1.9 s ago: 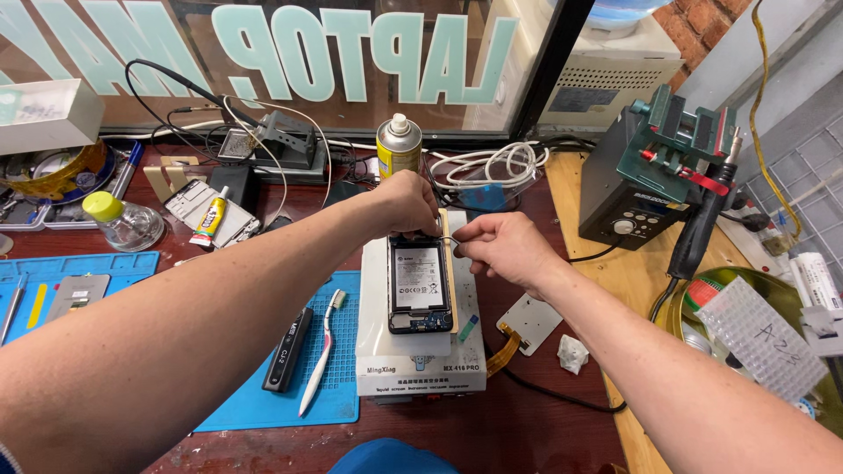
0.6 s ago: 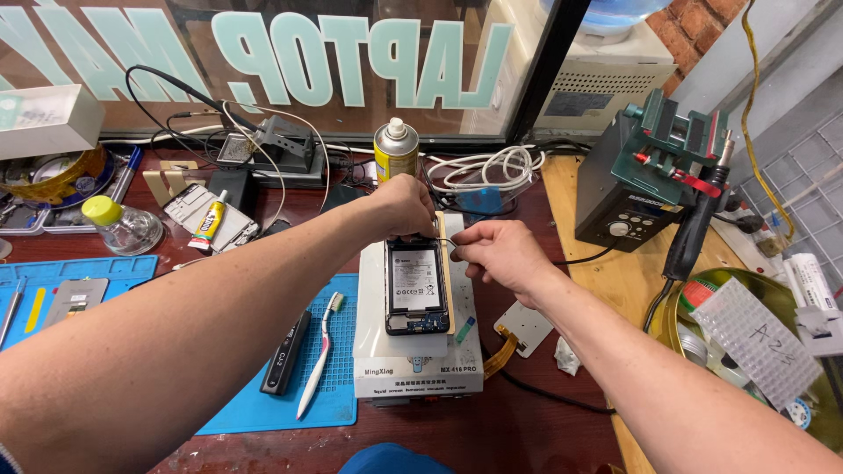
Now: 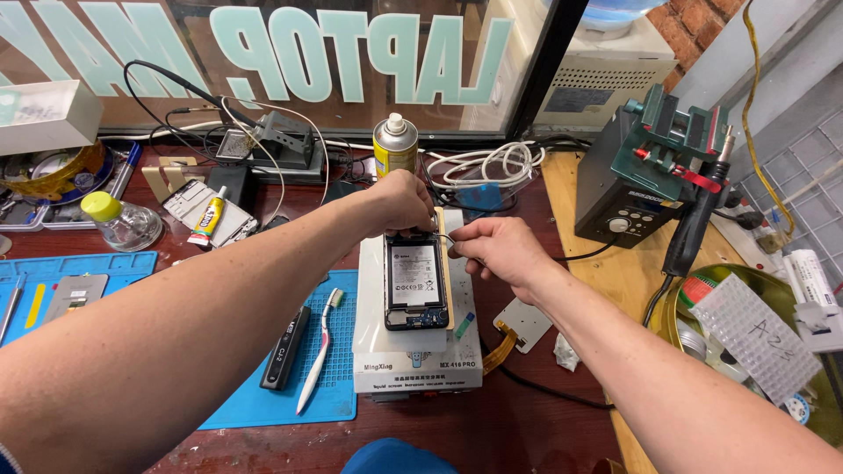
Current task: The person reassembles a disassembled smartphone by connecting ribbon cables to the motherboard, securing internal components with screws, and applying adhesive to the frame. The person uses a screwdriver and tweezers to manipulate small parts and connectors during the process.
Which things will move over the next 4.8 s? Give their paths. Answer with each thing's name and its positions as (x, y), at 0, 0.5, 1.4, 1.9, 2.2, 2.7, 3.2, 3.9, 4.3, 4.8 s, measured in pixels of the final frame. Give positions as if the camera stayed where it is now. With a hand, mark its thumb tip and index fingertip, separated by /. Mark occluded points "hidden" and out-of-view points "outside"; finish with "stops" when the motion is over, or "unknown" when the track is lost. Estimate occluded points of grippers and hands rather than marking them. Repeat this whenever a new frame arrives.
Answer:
curved metal tweezers: (456, 242) (466, 252) (464, 250) (455, 238) (456, 226) (452, 218) (452, 217) (451, 217) (449, 220) (452, 239)
right hand: (456, 249)/(449, 240) (456, 251)/(452, 243) (455, 251)/(451, 243) (455, 250)/(450, 240) (458, 235)/(455, 227) (438, 238)/(446, 241) (441, 237)/(447, 241) (439, 241)/(444, 240) (441, 244)/(449, 243) (437, 259)/(447, 261)

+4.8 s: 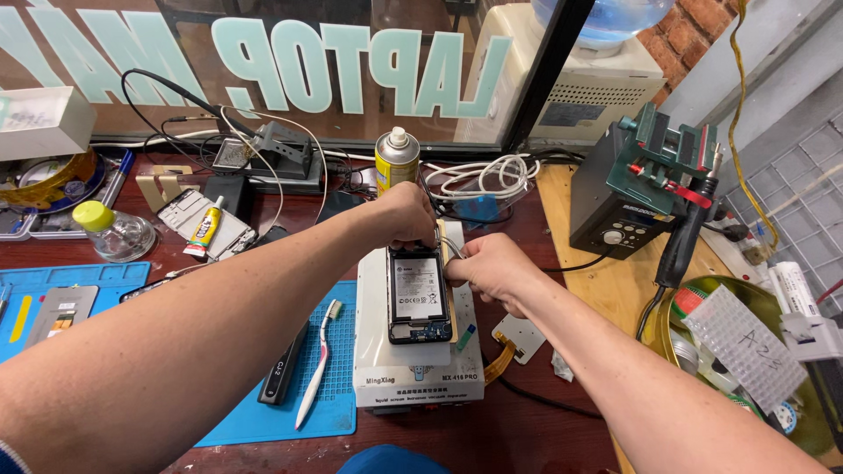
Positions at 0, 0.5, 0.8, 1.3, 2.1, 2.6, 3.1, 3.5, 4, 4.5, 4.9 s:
opened smartphone with exposed battery: (418, 287) (418, 287) (418, 287) (418, 287) (418, 287) (418, 287) (418, 287) (418, 287) (418, 287) (423, 282) (430, 268)
curved metal tweezers: (456, 252) (461, 284) (461, 283) (471, 253) (454, 226) (445, 216) (436, 209) (448, 216) (462, 225) (455, 233) (465, 234)
translucent white sheet: (418, 354) (418, 354) (418, 354) (418, 354) (418, 354) (418, 354) (418, 354) (418, 354) (418, 354) (388, 325) (381, 290)
left hand: (433, 245)/(428, 238) (435, 246)/(430, 236) (434, 244)/(428, 236) (401, 226)/(404, 222) (406, 286)/(400, 247) (405, 284)/(407, 248) (402, 284)/(404, 248) (403, 286)/(407, 251) (398, 286)/(368, 242) (381, 276)/(383, 278) (394, 258)/(388, 262)
right hand: (440, 271)/(450, 274) (454, 311)/(458, 312) (453, 310)/(459, 312) (459, 273)/(465, 278) (435, 241)/(445, 249) (425, 234)/(440, 238) (415, 227)/(442, 237) (418, 227)/(444, 237) (449, 233)/(458, 246) (440, 240)/(446, 253) (447, 249)/(459, 254)

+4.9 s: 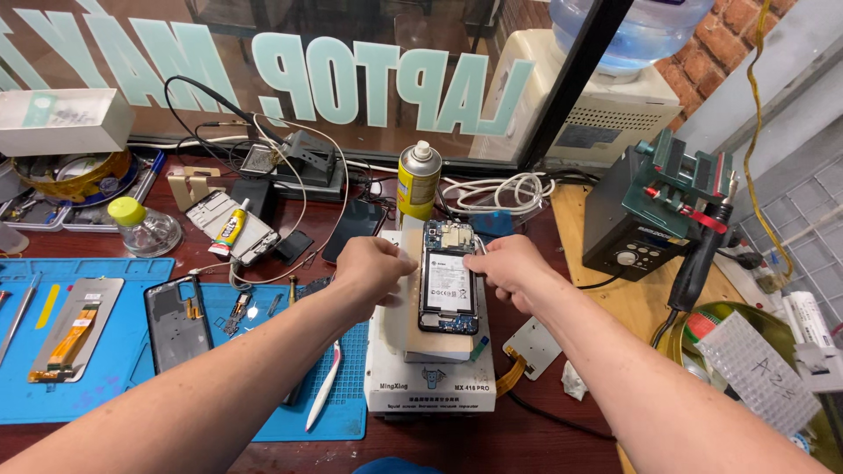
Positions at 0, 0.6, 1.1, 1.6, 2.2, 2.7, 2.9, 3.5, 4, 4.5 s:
opened smartphone with exposed battery: (448, 276) (450, 258) (429, 276) (426, 278) (434, 279) (439, 278) stops
curved metal tweezers: (482, 246) (495, 249) (475, 243) (473, 289) (474, 290) (480, 289) (477, 287) (471, 318) stops
translucent white sheet: (398, 296) (397, 312) (437, 345) stops
left hand: (413, 265)/(406, 269) (408, 265)/(397, 271) (419, 302)/(400, 250) (432, 324)/(412, 307) (442, 321)/(421, 312) (444, 320)/(421, 309) (445, 320)/(422, 310) (445, 324)/(424, 310) stops
right hand: (464, 260)/(475, 265) (471, 238)/(476, 241) (452, 258)/(468, 253) (447, 317)/(463, 306) (456, 324)/(469, 312) (462, 320)/(465, 304) (460, 300)/(463, 307) (476, 326)/(474, 321) (480, 331)/(478, 324) (477, 329)/(476, 328)

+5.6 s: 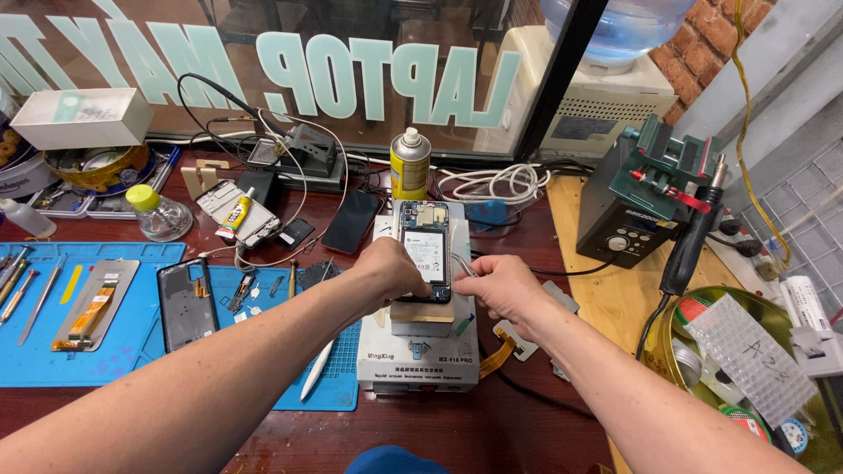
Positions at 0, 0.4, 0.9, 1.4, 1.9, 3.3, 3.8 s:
curved metal tweezers: (464, 265) (465, 264) (460, 266) (458, 253) (458, 211) (429, 211) (435, 189)
right hand: (455, 288)/(458, 287) (453, 287)/(459, 286) (452, 285)/(459, 283) (453, 273)/(459, 275) (451, 231)/(461, 232) (423, 221)/(422, 204) (430, 220)/(432, 201)

